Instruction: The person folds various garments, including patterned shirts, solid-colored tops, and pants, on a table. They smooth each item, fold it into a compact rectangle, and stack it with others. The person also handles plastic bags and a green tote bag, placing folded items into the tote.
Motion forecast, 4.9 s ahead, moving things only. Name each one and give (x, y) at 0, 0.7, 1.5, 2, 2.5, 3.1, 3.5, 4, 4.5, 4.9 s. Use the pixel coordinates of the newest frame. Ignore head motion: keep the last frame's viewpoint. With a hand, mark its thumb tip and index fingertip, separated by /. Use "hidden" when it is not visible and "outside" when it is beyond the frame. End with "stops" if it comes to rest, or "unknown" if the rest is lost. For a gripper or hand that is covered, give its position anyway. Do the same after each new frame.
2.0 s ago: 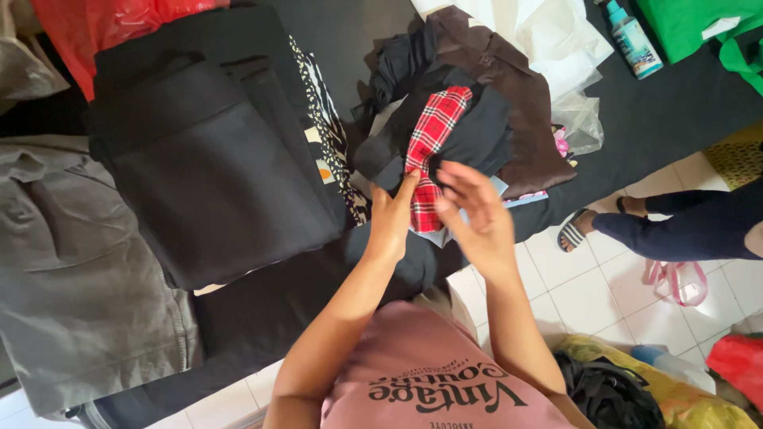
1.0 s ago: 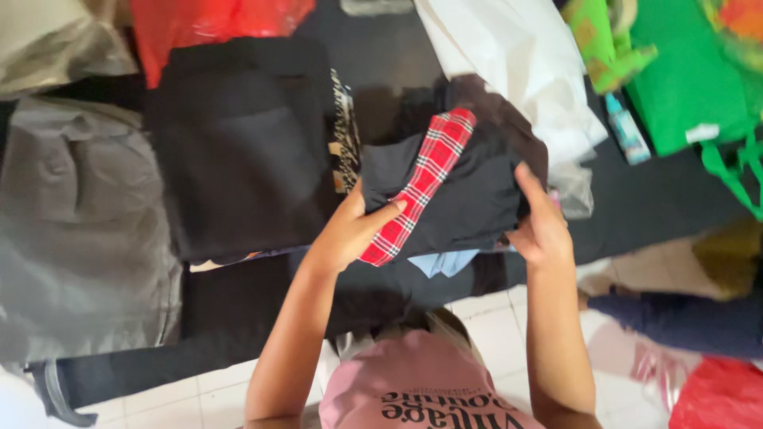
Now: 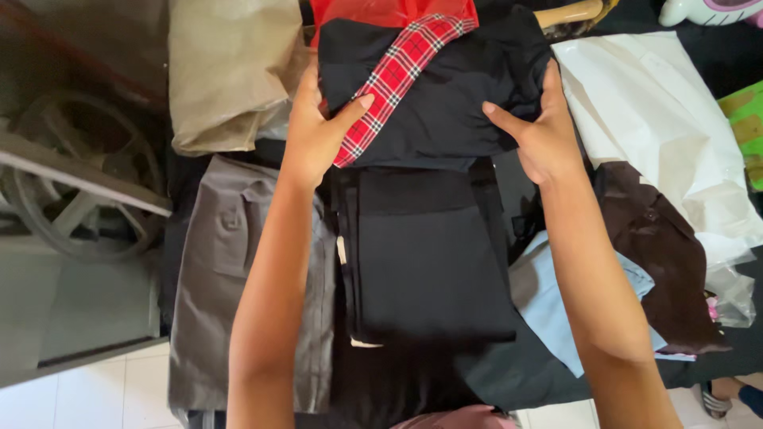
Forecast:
red plaid tie: (391, 79) (381, 147) (385, 141) (384, 153) (386, 135) (390, 119) (401, 100) (430, 116) (415, 132) (422, 133)
folded black garment: (432, 95) (415, 165) stops
left hand: (369, 100)/(337, 50) (365, 164)/(318, 120) (379, 174)/(377, 148) (377, 144)/(398, 112) (379, 150)/(362, 146) (360, 147)/(347, 94) (404, 105)/(411, 47) (379, 135)/(397, 82) (373, 164)/(364, 122) (363, 139)/(365, 119)
right hand: (486, 114)/(525, 46) (467, 167)/(514, 113) (430, 189)/(417, 162) (408, 150)/(395, 132) (435, 114)/(415, 94) (442, 109)/(431, 83) (414, 159)/(412, 107) (458, 141)/(468, 97) (453, 154)/(445, 117) (461, 141)/(462, 128)

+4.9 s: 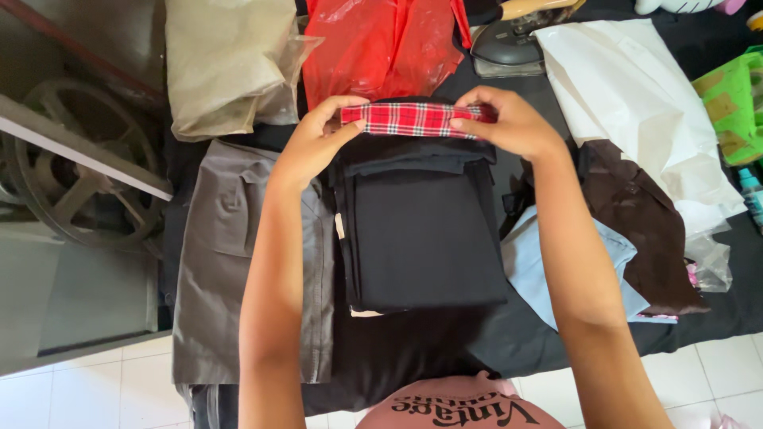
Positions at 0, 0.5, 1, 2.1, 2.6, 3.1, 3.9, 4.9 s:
red plaid tie: (417, 119) (395, 129) stops
left hand: (360, 127)/(361, 109) (365, 147)/(331, 106) (555, 271)/(540, 219) (612, 292)/(585, 261) (716, 264)/(690, 234) (745, 266)/(720, 241) outside outside
right hand: (455, 125)/(456, 114) (480, 150)/(477, 119) (615, 240)/(615, 218) (636, 300)/(642, 264) outside outside outside outside

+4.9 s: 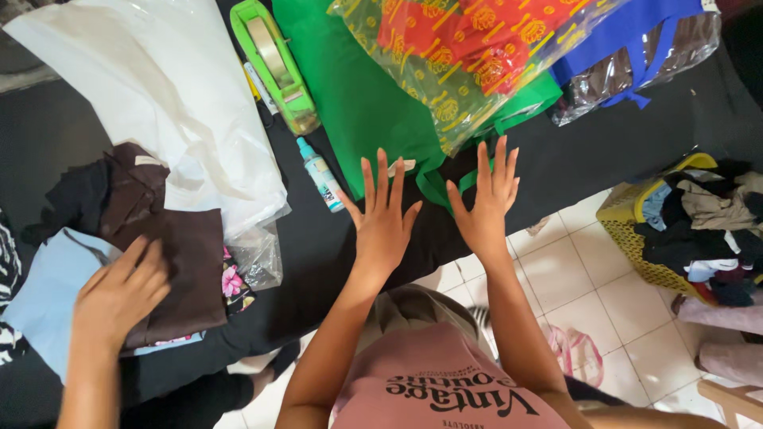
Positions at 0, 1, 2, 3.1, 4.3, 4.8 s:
light blue folded garment: (54, 292) (54, 292) (54, 292) (54, 292) outside outside
left hand: (421, 205)/(398, 162) (468, 150)/(457, 104) (253, 250)/(195, 229) outside outside outside
right hand: (448, 185)/(482, 143) (472, 140)/(519, 99) (263, 247)/(233, 220) outside outside outside

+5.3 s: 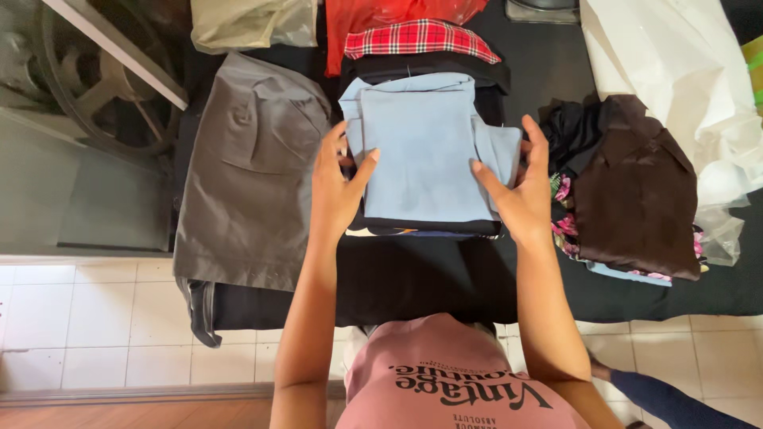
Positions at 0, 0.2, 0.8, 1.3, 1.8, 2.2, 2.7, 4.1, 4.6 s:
small black garment: (569, 131) (569, 131) (569, 131) (569, 131) (569, 131) (569, 131) (605, 140) (433, 44) (433, 58)
left hand: (376, 154)/(340, 119) (380, 139)/(358, 104) (437, 146)/(410, 97) (640, 210)/(647, 164) (638, 170)/(626, 136) (619, 169)/(604, 130) (610, 168)/(603, 140) (377, 87)/(402, 63) (401, 73)/(392, 16)
right hand: (475, 169)/(524, 120) (489, 153)/(524, 107) (466, 166)/(471, 125) (655, 175)/(694, 142) (676, 182)/(699, 142) (625, 134)/(643, 101) (648, 135)/(663, 104) (482, 82)/(481, 70) (472, 69)/(495, 10)

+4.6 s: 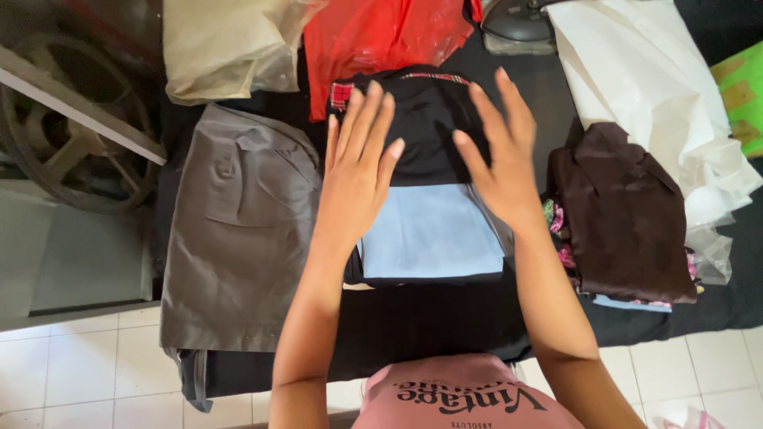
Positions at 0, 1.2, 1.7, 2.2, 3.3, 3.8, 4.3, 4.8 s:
dark brown collared shirt: (622, 214) (622, 214) (668, 187) (696, 188) (679, 189) outside stops
black and pink floral garment: (701, 237) (701, 237) (701, 237) outside (704, 272) (640, 255) (578, 260) (587, 271)
small pale blue folded cloth: (632, 304) (632, 304) (632, 304) (666, 279) (600, 289) (547, 278) (524, 286) (523, 270)
left hand: (398, 150)/(387, 103) (593, 252)/(586, 236) (638, 243)/(634, 221) (663, 219)/(664, 204) (614, 225)/(621, 214) (546, 259)/(540, 235) (535, 279)/(494, 265) (562, 276)/(523, 261)
right hand: (461, 141)/(477, 94) (674, 275)/(694, 234) (702, 280)/(719, 241) (665, 294)/(672, 260) (595, 299)/(623, 262) (541, 282)/(568, 248) (585, 260)/(596, 240) (583, 269)/(583, 254)

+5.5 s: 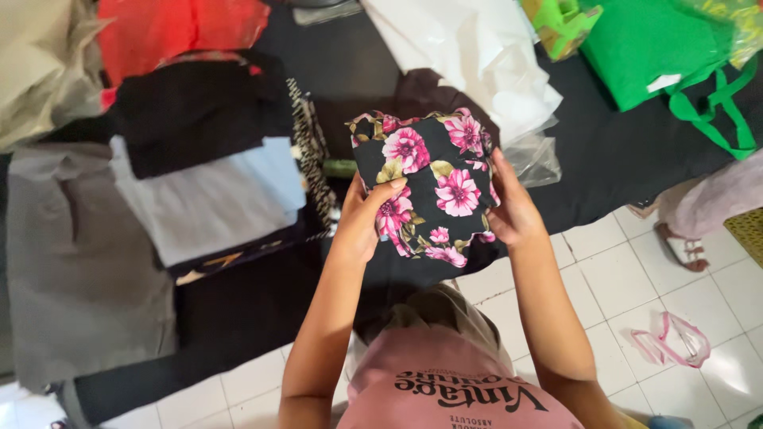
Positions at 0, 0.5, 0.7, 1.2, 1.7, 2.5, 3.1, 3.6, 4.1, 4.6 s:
black and pink floral garment: (427, 181) (556, 98) (543, 94) (523, 92) (516, 95) (516, 95) (518, 98) (536, 92) (535, 82) (415, 91)
small pale blue folded cloth: (401, 162) (490, 94) (494, 99) (503, 113) (513, 126) stops
left hand: (399, 183)/(392, 158) (523, 103)/(499, 86) (514, 111)/(485, 111) (496, 107)/(476, 86) (495, 120)/(469, 97) (459, 128)/(456, 126) (446, 130)/(446, 125) (481, 117)/(510, 68) (484, 107)/(496, 76) (359, 105)/(352, 57)
right hand: (498, 159)/(473, 162) (595, 77)/(591, 57) (572, 80)/(573, 56) (546, 94)/(551, 68) (502, 122)/(500, 91) (520, 121)/(521, 90) (482, 151)/(491, 116) (511, 119)/(508, 99) (537, 109)/(539, 84) (445, 74)/(428, 39)

